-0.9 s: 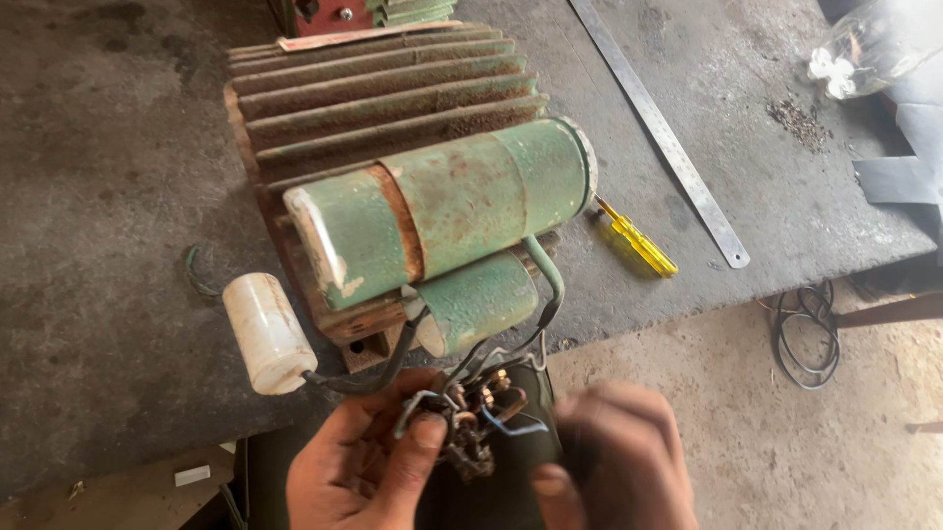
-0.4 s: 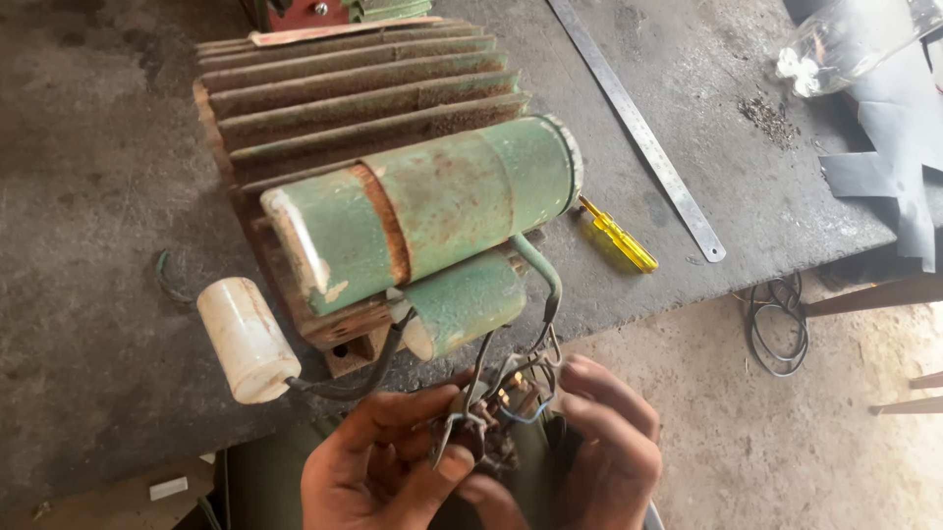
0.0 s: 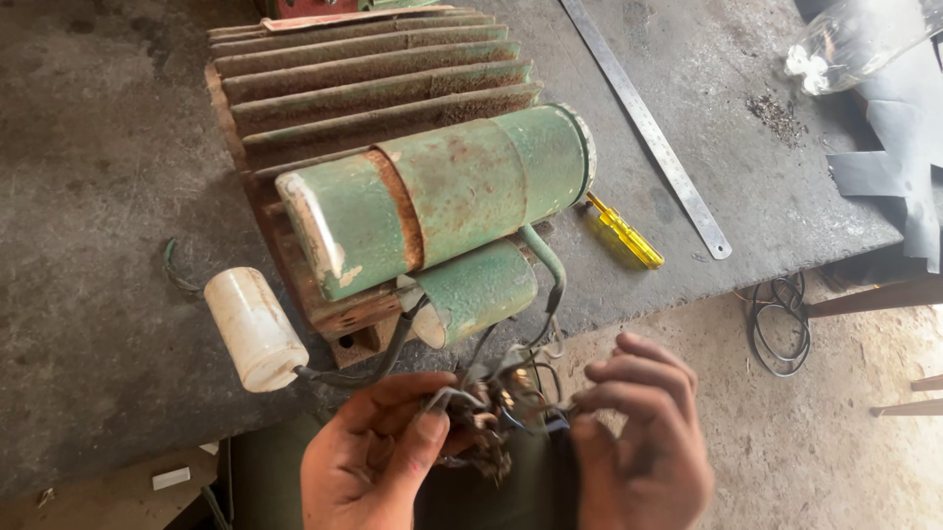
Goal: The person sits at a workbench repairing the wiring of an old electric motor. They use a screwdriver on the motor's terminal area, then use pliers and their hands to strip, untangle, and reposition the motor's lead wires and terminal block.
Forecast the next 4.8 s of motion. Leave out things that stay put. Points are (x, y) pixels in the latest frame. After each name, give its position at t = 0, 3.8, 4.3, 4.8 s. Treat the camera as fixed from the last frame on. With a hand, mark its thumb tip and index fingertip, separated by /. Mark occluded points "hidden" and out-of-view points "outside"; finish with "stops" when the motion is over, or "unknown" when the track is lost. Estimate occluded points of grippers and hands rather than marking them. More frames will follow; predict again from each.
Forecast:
terminal block with lead wires: (483, 417) hidden hidden (497, 398)

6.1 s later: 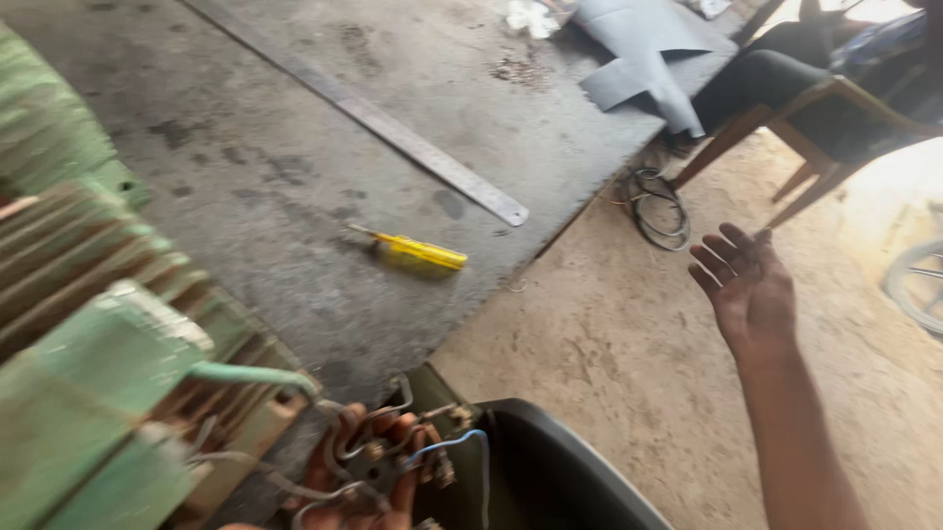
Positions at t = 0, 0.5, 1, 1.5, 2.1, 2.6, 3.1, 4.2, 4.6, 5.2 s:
terminal block with lead wires: (376, 468) (377, 465) (378, 461) (380, 457) (352, 483) (320, 497) (320, 497) (382, 462) (422, 426) (422, 423)
red-handled pliers: hidden (687, 53) (616, 72) (641, 68) (667, 328) (546, 483) (456, 503) (504, 412) (555, 424) (552, 476)
right hand: (767, 229)/(717, 225) (814, 168)/(765, 178) (606, 71)/(627, 65) (618, 46)/(624, 70) (673, 355)/(639, 307) (521, 514)/(512, 490) outside/(477, 491) (468, 506)/(456, 461) (500, 483)/(509, 451) (560, 475)/(523, 473)

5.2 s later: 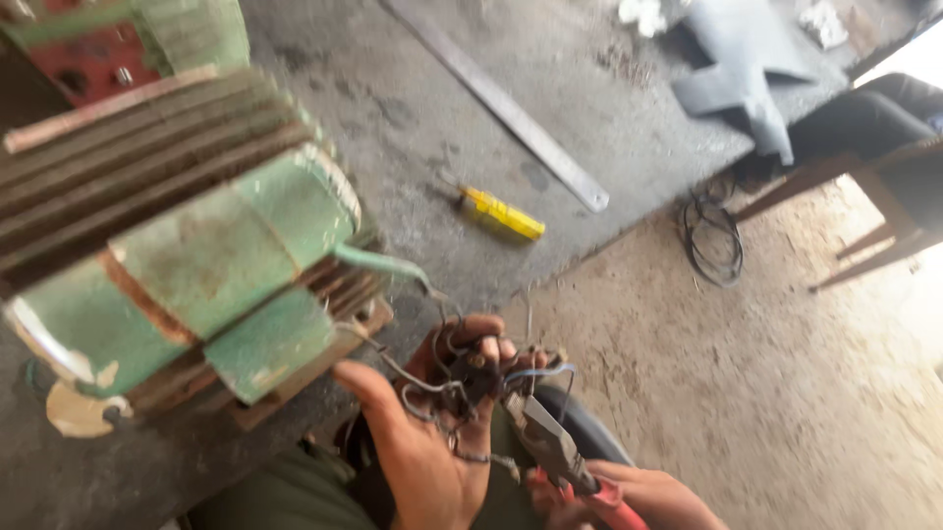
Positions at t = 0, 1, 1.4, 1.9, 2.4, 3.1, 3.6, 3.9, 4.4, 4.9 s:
terminal block with lead wires: (476, 381) (425, 417) (431, 407) (427, 388) (426, 379) (448, 382) (438, 388) (420, 384) (420, 388) (406, 375)
red-handled pliers: (572, 471) (528, 509) (521, 492) (515, 482) (520, 472) (534, 492) (531, 484) (535, 461) (534, 482) (543, 449)
left hand: (339, 370)/(475, 327) (310, 398)/(481, 370) (334, 397)/(506, 384) (370, 395)/(502, 367) (356, 365)/(464, 345) (355, 349)/(466, 336) (369, 359)/(507, 355) (371, 359)/(496, 339) (358, 349)/(502, 358) (365, 354)/(470, 335)
right hand: (582, 470)/(543, 461) outside outside outside outside/(513, 472) outside outside/(538, 527) (586, 520)/(546, 512) (593, 504)/outside (549, 512)/(557, 460)

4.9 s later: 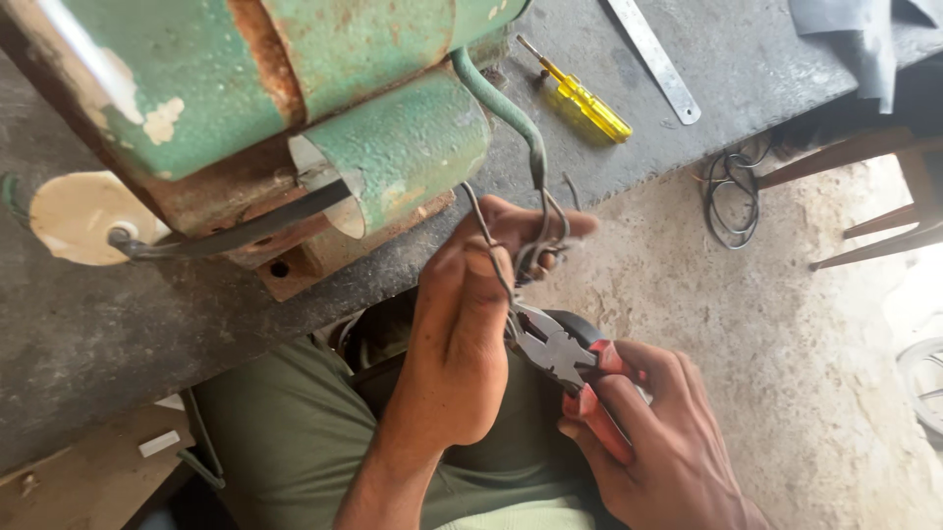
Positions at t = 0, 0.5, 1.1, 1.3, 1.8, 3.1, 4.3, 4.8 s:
terminal block with lead wires: (528, 265) (478, 297) (503, 281) (505, 280) (511, 280) (502, 277) (537, 272) (548, 275)
red-handled pliers: (584, 377) (720, 158) (666, 73) stops
left hand: (471, 231)/(568, 238) (378, 229)/(511, 221) (404, 253)/(489, 206) (416, 250)/(500, 206) (437, 248)/(494, 207) (483, 307)/(461, 219) (536, 292)/(496, 199) (557, 306)/(519, 214)
right hand: (577, 438)/(596, 390) (703, 223)/(725, 191) (618, 243)/(619, 242) (537, 334)/(542, 311) (542, 321)/(530, 304) (556, 339)/(551, 316) (564, 326)/(568, 301) (583, 320)/(591, 302)

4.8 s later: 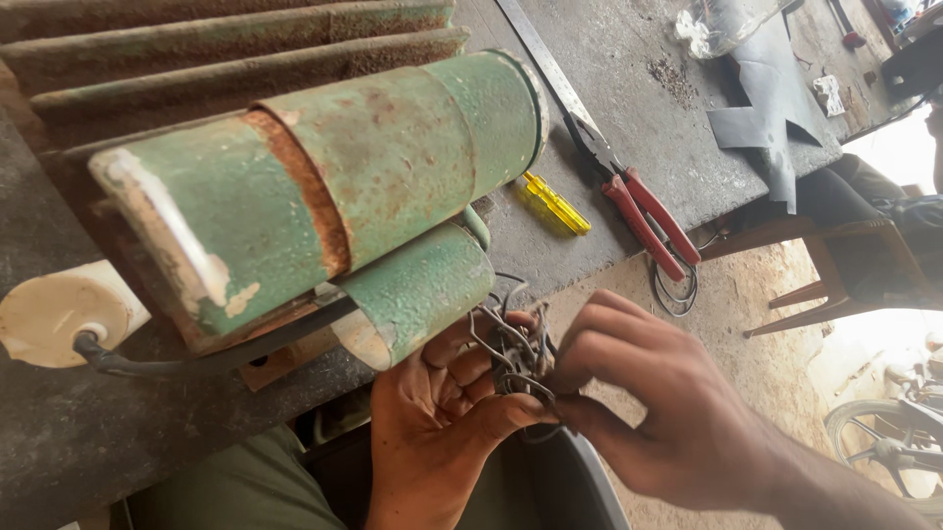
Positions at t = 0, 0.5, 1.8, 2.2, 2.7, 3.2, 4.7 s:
terminal block with lead wires: (523, 368) (519, 372) (507, 378) (493, 393) (461, 379) (446, 371) (461, 367)
red-handled pliers: (619, 183) (619, 183) (619, 186) (654, 193) (611, 473) (597, 434) (598, 445)
left hand: (533, 401)/(496, 307) (526, 401)/(490, 311) (503, 398)/(475, 313) (482, 401)/(464, 337) (441, 373)/(463, 329) (430, 406)/(455, 318) (444, 393)/(462, 329)
right hand: (555, 411)/(563, 395) (546, 426)/(552, 396) (625, 228)/(647, 200) (679, 201)/(672, 198) (646, 436)/(631, 457) (615, 402)/(596, 421) (629, 420)/(592, 442)

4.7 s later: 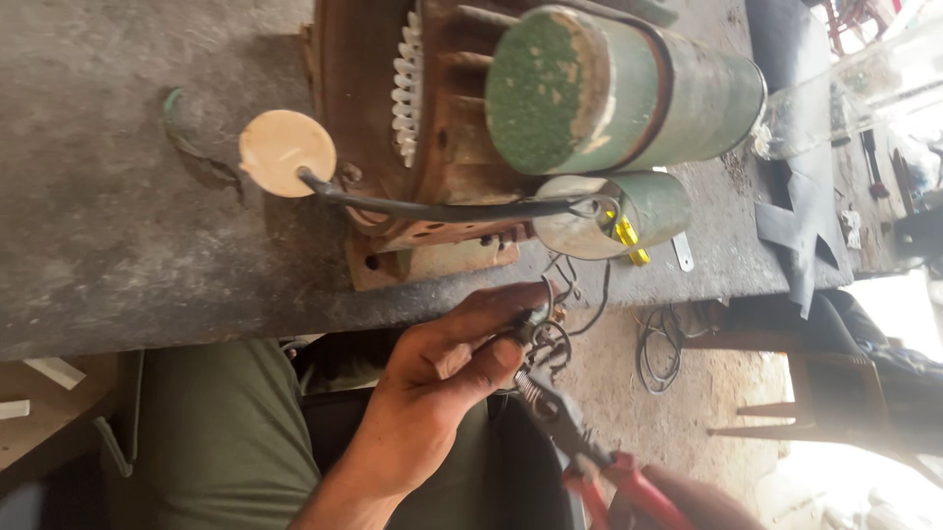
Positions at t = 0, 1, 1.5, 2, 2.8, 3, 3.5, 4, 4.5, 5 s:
red-handled pliers: (592, 464) (630, 425) (602, 446) (607, 450) (610, 453) (615, 450) (612, 452) (612, 450) (622, 425) (611, 455)
left hand: (516, 349)/(541, 302) (513, 356)/(540, 305) (511, 359)/(542, 307) (509, 364)/(540, 312) stops
right hand: (627, 449)/(586, 460) (658, 441)/(673, 401) (629, 463)/(622, 464) (631, 443)/(635, 427) (650, 454)/(643, 463) (639, 451)/(653, 462) (633, 456)/(626, 469) (668, 462)/(645, 462) (629, 471)/(647, 463) (642, 454)/(620, 461)

